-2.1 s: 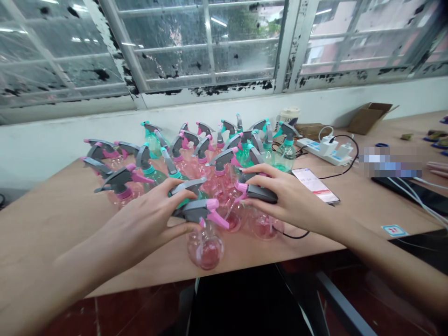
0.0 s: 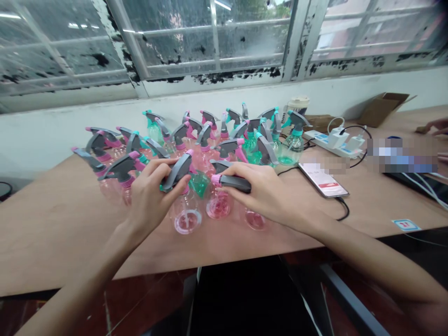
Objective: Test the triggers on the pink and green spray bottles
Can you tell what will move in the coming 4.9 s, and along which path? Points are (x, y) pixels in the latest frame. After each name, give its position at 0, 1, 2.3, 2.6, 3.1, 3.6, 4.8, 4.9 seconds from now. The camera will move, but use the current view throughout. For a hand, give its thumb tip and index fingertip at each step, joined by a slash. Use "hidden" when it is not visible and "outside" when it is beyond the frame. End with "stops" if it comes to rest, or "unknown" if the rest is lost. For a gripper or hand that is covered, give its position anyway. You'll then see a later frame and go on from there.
pink spray bottle: (186, 201) (180, 204) (168, 235) (174, 236) (180, 235) (180, 238) (191, 239) (195, 242)
pink spray bottle: (252, 205) (248, 207) (247, 209) (248, 210) (258, 205) (262, 206) (268, 206) (268, 206)
green spray bottle: (196, 183) (173, 182) (176, 198) stops
left hand: (186, 176)/(170, 189) (190, 185)/(182, 177) (148, 217)/(164, 206) (181, 211)/(177, 205) (184, 209)/(178, 189) (184, 215)/(182, 195) (174, 194)/(192, 188) (179, 194)/(198, 192)
right hand: (223, 189)/(223, 185) (215, 193)/(207, 175) (214, 198)/(201, 169) (224, 197)/(215, 165) (253, 182)/(255, 177) (251, 178)/(251, 168) unknown

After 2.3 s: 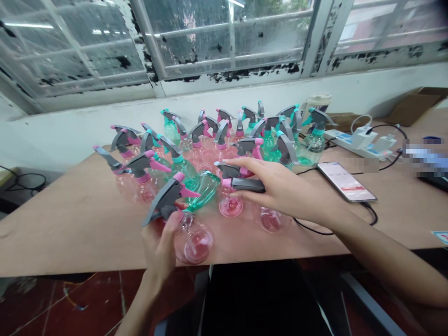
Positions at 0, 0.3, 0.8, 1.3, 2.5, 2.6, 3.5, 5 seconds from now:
pink spray bottle: (188, 229) (195, 230) (199, 230) (200, 233) (213, 235) (217, 237) (215, 221) (208, 217)
pink spray bottle: (267, 207) (268, 209) (277, 204) (281, 205) (289, 206) stops
left hand: (170, 211)/(183, 201) (201, 207)/(197, 200) (203, 204)/(197, 185) (204, 211)/(201, 191) (196, 189)/(212, 184) (201, 190)/(218, 188) (224, 203)/(231, 188) (204, 198)/(216, 197)
right hand: (235, 194)/(222, 165) (246, 194)/(236, 161) (276, 180)/(276, 175) (272, 176)/(272, 165) unknown

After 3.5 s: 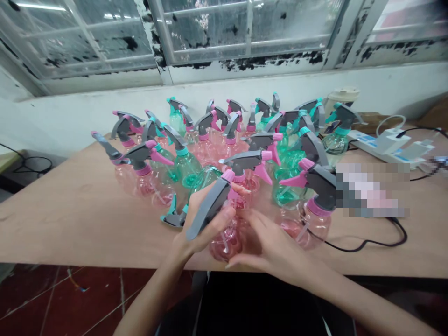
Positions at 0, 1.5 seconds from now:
left hand: (235, 209)/(244, 191) (211, 200)/(224, 199)
right hand: (229, 264)/(232, 215) (238, 251)/(243, 214)

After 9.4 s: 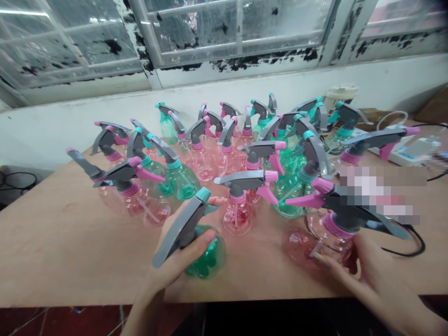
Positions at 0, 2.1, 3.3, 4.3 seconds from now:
pink spray bottle: (328, 236) (331, 236) (335, 243) (249, 207)
green spray bottle: (202, 243) hidden (206, 188) (206, 188)
pink spray bottle: (238, 207) (238, 207) (239, 207) (191, 236)
right hand: (318, 254)/(342, 262) (324, 255)/(339, 253) (335, 269)/(347, 226) (239, 220)/(249, 195)

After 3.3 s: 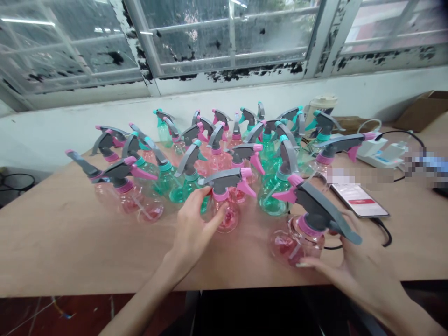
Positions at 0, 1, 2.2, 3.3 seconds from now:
pink spray bottle: (302, 233) (224, 207) (230, 172) (222, 147)
pink spray bottle: (223, 204) (178, 230) (194, 178) (193, 156)
left hand: (223, 204)/(213, 192) (188, 211)/(183, 196) (201, 166)/(201, 165) (200, 145)/(202, 148)
right hand: (300, 255)/(314, 219) (222, 215)/(234, 194) (223, 176)/(233, 164) (222, 153)/(228, 146)

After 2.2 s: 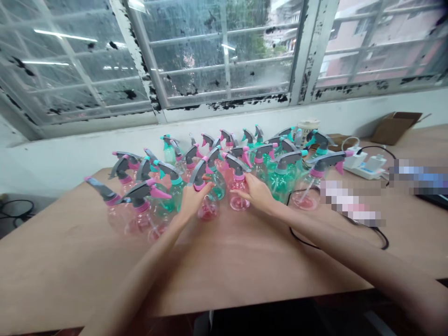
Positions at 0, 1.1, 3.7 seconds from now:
pink spray bottle: (239, 187) (229, 166) (230, 166)
pink spray bottle: (205, 194) (202, 175) (221, 215)
left hand: (211, 183)/(211, 182) (208, 165)/(209, 167) (223, 204)/(214, 205)
right hand: (231, 191)/(238, 180) (227, 171)/(232, 164) (242, 221)/(239, 218)

